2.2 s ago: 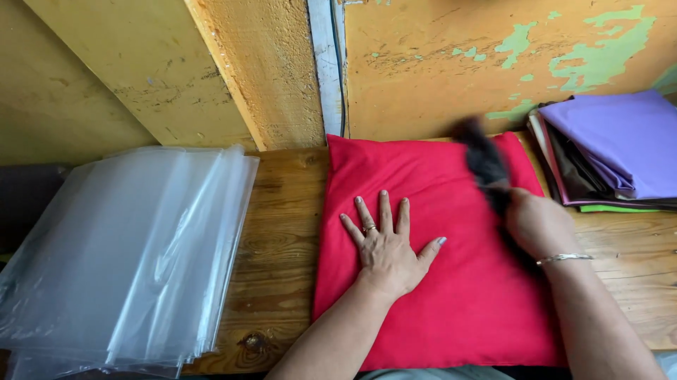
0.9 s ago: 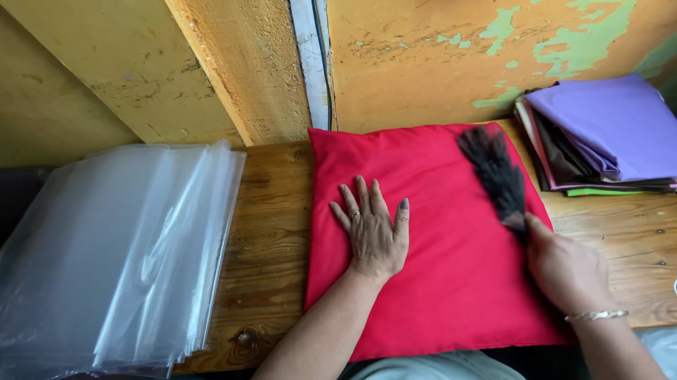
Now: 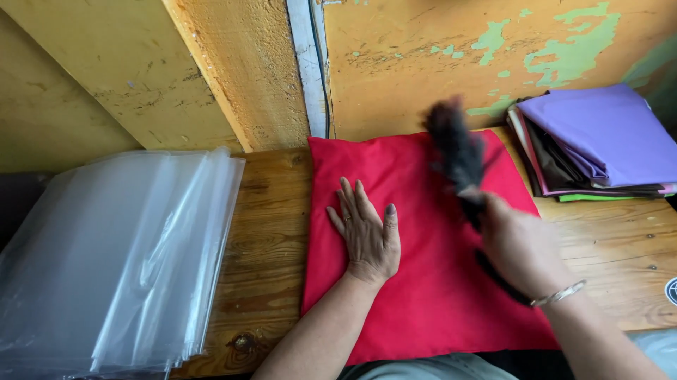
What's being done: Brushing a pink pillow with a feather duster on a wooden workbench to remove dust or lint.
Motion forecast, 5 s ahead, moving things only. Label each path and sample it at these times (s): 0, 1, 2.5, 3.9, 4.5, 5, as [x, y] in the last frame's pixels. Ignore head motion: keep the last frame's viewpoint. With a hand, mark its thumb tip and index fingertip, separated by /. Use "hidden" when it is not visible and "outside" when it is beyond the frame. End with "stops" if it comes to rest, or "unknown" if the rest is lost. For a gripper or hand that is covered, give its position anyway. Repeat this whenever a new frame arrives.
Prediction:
pink-red square pillow: [425, 241] [422, 244] [454, 289] [394, 243] stops
black feather duster: [470, 192] [511, 209] [448, 280] [405, 258] [438, 207] [457, 197]
left hand: [392, 206]/[356, 182] [437, 264]/[421, 211] [419, 266]/[412, 221] [416, 260]/[397, 224] [404, 241]/[387, 208] [406, 241]/[388, 208]
right hand: [479, 219]/[482, 200] [519, 237]/[525, 236] [484, 330]/[477, 293] [446, 305]/[429, 264] [465, 225]/[456, 208] [478, 218]/[473, 204]

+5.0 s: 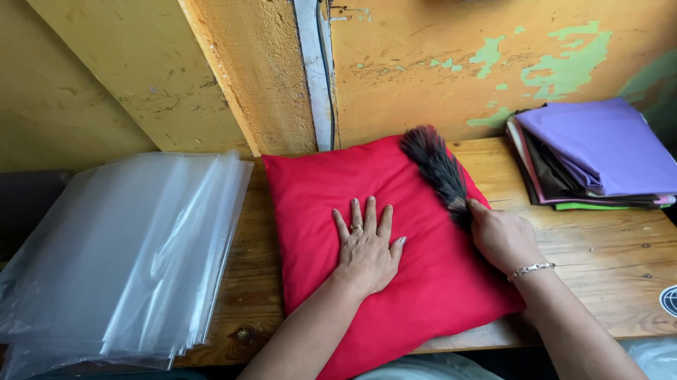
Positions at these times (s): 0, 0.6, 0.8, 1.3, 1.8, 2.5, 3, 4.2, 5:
pink-red square pillow: [391, 245] [393, 245] [395, 244] [409, 250] [408, 252] [407, 245] stops
black feather duster: [455, 201] [465, 203] [414, 236] [414, 250] [401, 247] [435, 222] [420, 227] [412, 251] [452, 218]
left hand: [403, 240]/[387, 208] [404, 239]/[389, 207] [401, 244]/[393, 218] [419, 263]/[420, 249] [422, 251]/[407, 229] [388, 247]/[361, 188] [391, 246]/[364, 191] [396, 240]/[371, 192] [397, 237]/[372, 194]
right hand: [475, 221]/[470, 208] [479, 226]/[474, 209] [445, 262]/[434, 235] [449, 283]/[434, 248] [434, 284]/[422, 250] [469, 249]/[455, 227] [455, 253]/[441, 233] [436, 279]/[432, 253] [476, 240]/[469, 222]

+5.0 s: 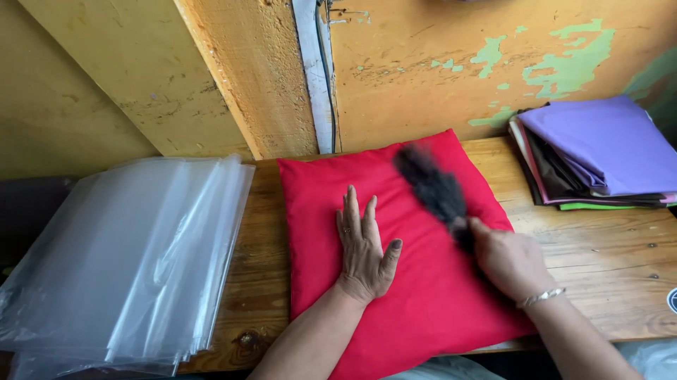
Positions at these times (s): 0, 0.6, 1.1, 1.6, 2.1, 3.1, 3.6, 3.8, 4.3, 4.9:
black feather duster: [455, 220] [450, 231] [458, 262] [438, 277] [469, 235] [426, 215] [404, 213] [391, 252] [385, 245] [382, 226]
left hand: [400, 241]/[374, 197] [402, 237]/[377, 198] [410, 243]/[397, 213] [405, 254]/[397, 226] [408, 232]/[379, 196] [402, 259]/[371, 194] stops
right hand: [479, 241]/[472, 223] [481, 254]/[473, 239] [483, 297]/[479, 269] [466, 321]/[461, 282] [488, 280]/[487, 245] [449, 240]/[444, 221] [428, 229]/[419, 214] [410, 269]/[393, 249] [397, 259]/[384, 238] [403, 239]/[395, 225]

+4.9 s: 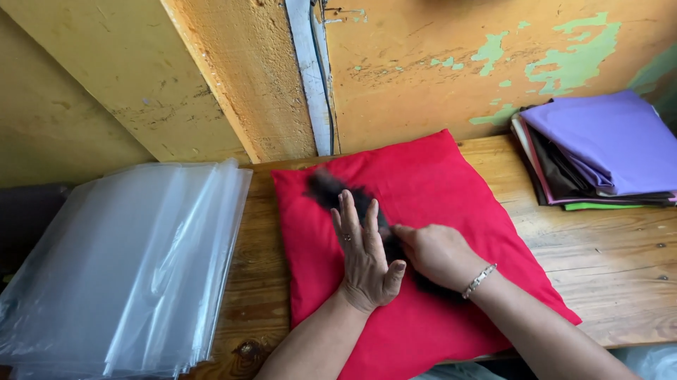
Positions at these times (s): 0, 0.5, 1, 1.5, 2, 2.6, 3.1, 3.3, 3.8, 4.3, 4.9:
black feather duster: [383, 230] [391, 222] [479, 206] [521, 219] [485, 230] [499, 233] [480, 250] [516, 240] [492, 240] [442, 270] [436, 257]
left hand: [404, 270]/[374, 202] [408, 259]/[378, 200] [419, 248]/[387, 212] [418, 250]/[386, 215] [415, 252]/[386, 215] [415, 251]/[387, 216] [415, 251]/[386, 216] [415, 250]/[386, 216] [415, 251]/[388, 216] [409, 257]/[386, 219] [411, 254]/[387, 218]
right hand: [405, 243]/[396, 229] [415, 239]/[406, 227] [488, 232]/[492, 216] [529, 238]/[532, 236] [501, 255]/[500, 237] [513, 261]/[516, 249] [498, 286]/[498, 261] [525, 261]/[532, 258] [510, 269]/[510, 252] [474, 302]/[464, 274] [464, 292]/[460, 264]

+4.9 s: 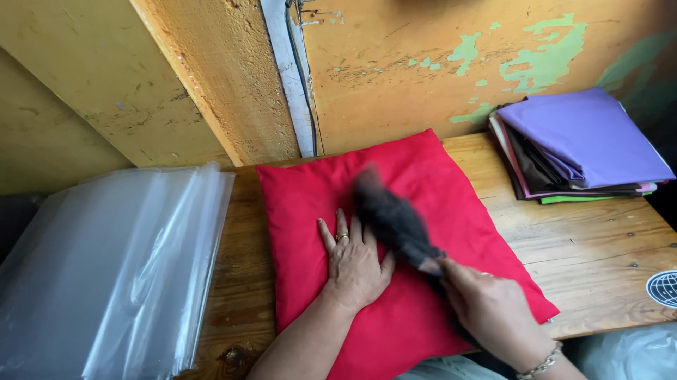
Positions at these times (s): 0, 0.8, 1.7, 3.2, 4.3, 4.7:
pink-red square pillow: [387, 251] [389, 252] [389, 265] [377, 274] [386, 261] [377, 254]
black feather duster: [419, 253] [518, 206] [524, 213] [524, 213] [524, 213] [515, 207]
left hand: [394, 252]/[369, 218] [411, 259]/[375, 219] [417, 307]/[377, 247] [387, 276]/[355, 235] [362, 208]/[344, 185] [356, 197]/[325, 167]
right hand: [447, 287]/[442, 259] [525, 218]/[541, 207] [467, 256]/[482, 264] [418, 314]/[410, 271] [409, 182]/[414, 167] [514, 231]/[535, 224]

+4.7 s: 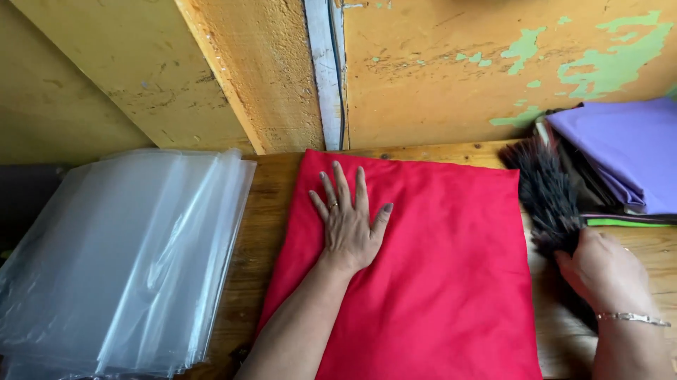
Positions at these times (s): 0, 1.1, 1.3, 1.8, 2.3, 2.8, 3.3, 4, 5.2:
pink-red square pillow: [406, 268] [405, 268] [405, 270] [405, 269] [405, 270] [406, 274] [399, 271] [393, 258] [392, 252]
black feather duster: [561, 228] [571, 222] [440, 221] [543, 215] [544, 228] [534, 275] [485, 284] [492, 306] [477, 273]
left hand: [390, 204]/[358, 167] [375, 191]/[350, 173] [365, 191]/[331, 170] [368, 191]/[340, 169] [369, 195]/[350, 172] [376, 193]/[349, 183] [414, 245]/[381, 210] [470, 330]/[442, 270] [464, 331]/[443, 266]
right hand: [558, 255]/[582, 249] [589, 242]/[583, 213] [467, 253]/[445, 209] [551, 224]/[547, 201] [565, 250]/[553, 225] [554, 301]/[548, 273] [520, 336]/[516, 293] [526, 346]/[519, 316] [494, 301]/[495, 306]

